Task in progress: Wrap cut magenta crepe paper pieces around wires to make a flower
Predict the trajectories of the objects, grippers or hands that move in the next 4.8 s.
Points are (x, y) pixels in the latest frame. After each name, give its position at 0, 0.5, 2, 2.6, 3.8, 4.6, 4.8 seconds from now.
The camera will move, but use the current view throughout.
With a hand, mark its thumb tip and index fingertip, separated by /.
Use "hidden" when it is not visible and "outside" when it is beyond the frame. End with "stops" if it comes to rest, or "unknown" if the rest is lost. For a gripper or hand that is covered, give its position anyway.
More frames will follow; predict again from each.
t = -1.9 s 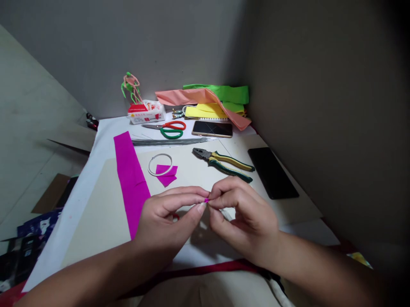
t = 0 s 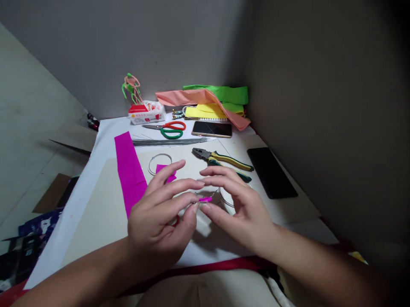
twisted wire figure with magenta wrapping: (202, 200) (204, 204) (201, 212) (200, 215) stops
left hand: (191, 202)/(204, 203) (193, 202)/(205, 207) (195, 204)/(201, 216) (195, 207)/(198, 220) (197, 207)/(200, 219) (195, 204)/(198, 213) (196, 205)/(199, 214)
right hand: (202, 206)/(198, 188) (204, 209)/(204, 207) (204, 204)/(204, 207) (208, 204)/(204, 207) (208, 205)/(206, 208) (214, 191)/(214, 197) (209, 202)/(210, 208)

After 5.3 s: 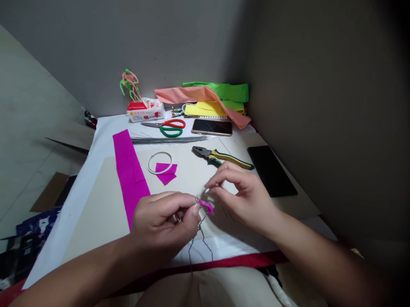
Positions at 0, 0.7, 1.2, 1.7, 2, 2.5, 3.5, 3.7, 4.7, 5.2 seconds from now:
twisted wire figure with magenta wrapping: (202, 216) (204, 208) (202, 206) (202, 208) (204, 212) (199, 220) (195, 206) (196, 206) (200, 209) (201, 210)
left hand: (195, 205)/(200, 215) (194, 202)/(198, 205) (193, 201)/(196, 203) (194, 203)/(196, 212) (196, 200)/(197, 218) (199, 202)/(200, 219) (208, 209)/(206, 228) (207, 209)/(205, 229) (209, 216)/(206, 237) (210, 217)/(211, 236)
right hand: (210, 187)/(209, 191) (209, 208)/(209, 206) (205, 201)/(203, 200) (203, 203)/(202, 195) (203, 203)/(202, 196) (209, 214)/(197, 209) (206, 190)/(204, 195) (210, 189)/(202, 194) (210, 195)/(213, 203) (211, 199)/(206, 202)

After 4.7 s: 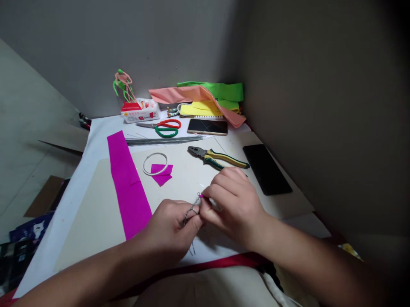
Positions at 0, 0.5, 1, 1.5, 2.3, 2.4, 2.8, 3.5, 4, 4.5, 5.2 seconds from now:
left hand: (204, 217)/(201, 238) (204, 217)/(206, 237) (207, 226)/(208, 244) (202, 215)/(202, 237) (201, 212)/(205, 227) (202, 212)/(206, 228) (200, 211)/(205, 228) (202, 210)/(203, 231) (203, 212)/(200, 234) (203, 212)/(202, 232) (204, 214)/(205, 232)
right hand: (204, 196)/(207, 204) (204, 199)/(200, 203) (211, 202)/(205, 211) (204, 194)/(198, 198) (204, 201)/(203, 203) (205, 200)/(203, 203) (202, 198)/(200, 202) (203, 195)/(199, 200) (206, 197)/(198, 201) (205, 199)/(197, 202) (203, 199)/(195, 205)

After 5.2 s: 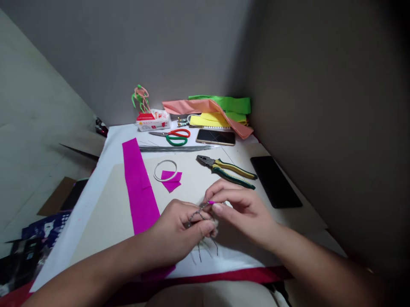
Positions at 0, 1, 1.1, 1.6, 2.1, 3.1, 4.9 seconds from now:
twisted wire figure with magenta wrapping: (201, 216) (200, 205) (198, 199) (197, 196) (196, 192) (193, 199) (196, 208)
left hand: (213, 221)/(214, 240) (216, 211)/(212, 227) (213, 207)/(212, 219) (209, 201)/(210, 211) (205, 195)/(204, 200) (204, 207)/(202, 211) (166, 179)/(167, 174)
right hand: (213, 206)/(206, 211) (211, 197)/(206, 201) (211, 193)/(206, 196) (208, 196)/(206, 194) (207, 191)/(204, 188) (204, 197)/(203, 189) (180, 179)/(181, 183)

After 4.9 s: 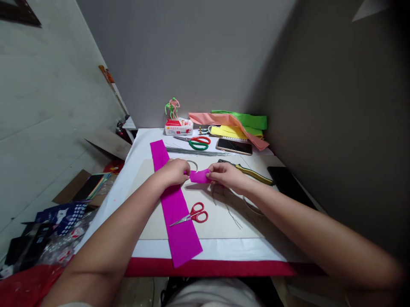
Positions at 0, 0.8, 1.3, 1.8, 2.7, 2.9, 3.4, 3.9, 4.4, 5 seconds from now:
twisted wire figure with magenta wrapping: (224, 201) (224, 201) (224, 201) (224, 201) (224, 196) (224, 189) (229, 207) (226, 212) (225, 213) (224, 215)
small magenta crepe paper piece: (200, 177) (205, 174) (212, 173) (220, 177) (229, 174) (234, 168) (239, 183) (236, 189) (237, 192) (233, 194)
left hand: (192, 175)/(192, 172) (210, 183)/(204, 186) (211, 185)/(206, 192) (219, 186)/(213, 189) (223, 185)/(219, 192) (222, 183)/(220, 189) (227, 197)/(222, 202) (228, 205)/(220, 205) (228, 204)/(223, 206) (225, 209)/(216, 210)
right hand: (206, 176)/(207, 179) (208, 175)/(210, 175) (215, 174)/(219, 174) (223, 179)/(224, 180) (228, 178)/(232, 178) (233, 173)/(237, 172) (234, 187)/(243, 185) (233, 195)/(225, 197) (231, 201)/(228, 204) (228, 203)/(225, 206)

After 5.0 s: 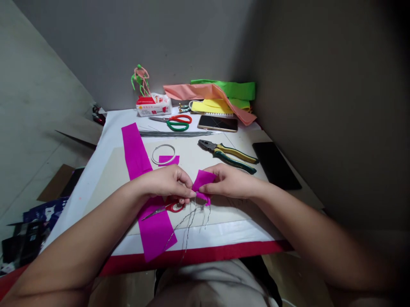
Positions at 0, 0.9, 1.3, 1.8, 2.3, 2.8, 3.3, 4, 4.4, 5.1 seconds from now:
small magenta crepe paper piece: (204, 181) (204, 164) (202, 162) (199, 163) (199, 163) (199, 163) (199, 163) (198, 166) (196, 167) (197, 161)
left hand: (199, 197)/(190, 199) (200, 179)/(198, 187) (200, 174)/(195, 190) (197, 174)/(195, 194) (198, 174)/(198, 192) (196, 171)/(198, 184) (201, 177)/(197, 187) (201, 180)/(199, 188) (202, 181)/(198, 189) (201, 174)/(198, 181)
right hand: (202, 191)/(199, 194) (201, 169)/(199, 168) (204, 174)/(201, 148) (206, 178)/(196, 176) (204, 175)/(201, 175) (202, 173)/(202, 173) (202, 172)/(202, 175) (200, 174)/(201, 176) (201, 172)/(203, 171) (212, 155)/(218, 146)

